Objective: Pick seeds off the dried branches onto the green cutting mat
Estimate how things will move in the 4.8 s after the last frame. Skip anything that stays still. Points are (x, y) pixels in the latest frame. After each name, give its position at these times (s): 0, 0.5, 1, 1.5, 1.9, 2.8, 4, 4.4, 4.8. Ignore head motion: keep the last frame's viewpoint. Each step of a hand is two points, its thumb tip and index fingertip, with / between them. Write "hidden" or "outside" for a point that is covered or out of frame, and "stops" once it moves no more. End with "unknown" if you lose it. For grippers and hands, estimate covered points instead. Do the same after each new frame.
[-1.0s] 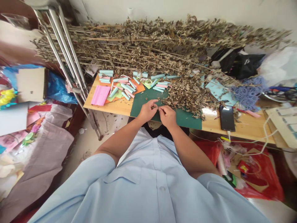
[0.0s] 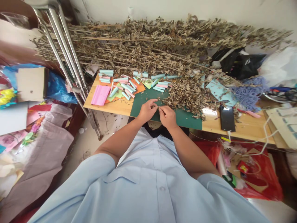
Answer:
right hand: (160, 109)/(157, 109) (162, 109)/(160, 109) (162, 109)/(159, 108) (165, 107)/(163, 104) (162, 107)/(160, 102) (161, 109)/(163, 102) (161, 108)/(161, 105) stops

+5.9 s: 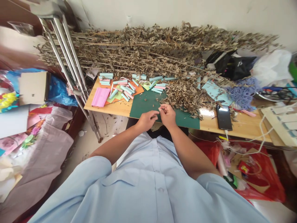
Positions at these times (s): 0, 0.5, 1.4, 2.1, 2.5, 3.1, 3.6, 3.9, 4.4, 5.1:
left hand: (156, 118)/(159, 113) (156, 126)/(159, 122) (153, 109)/(157, 104) (155, 127)/(160, 127) (155, 123)/(157, 116) (158, 113)/(159, 102) (155, 109)/(155, 108) stops

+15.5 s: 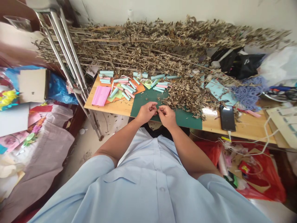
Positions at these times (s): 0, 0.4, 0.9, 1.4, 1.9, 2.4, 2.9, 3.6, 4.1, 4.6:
left hand: (156, 110)/(157, 104) (156, 109)/(156, 103) (155, 111)/(157, 104) (155, 111)/(157, 104) (156, 110)/(157, 103) (156, 110)/(157, 103) (153, 108)/(156, 103) (151, 106)/(155, 101) (155, 102)/(160, 99) (159, 101)/(161, 99)

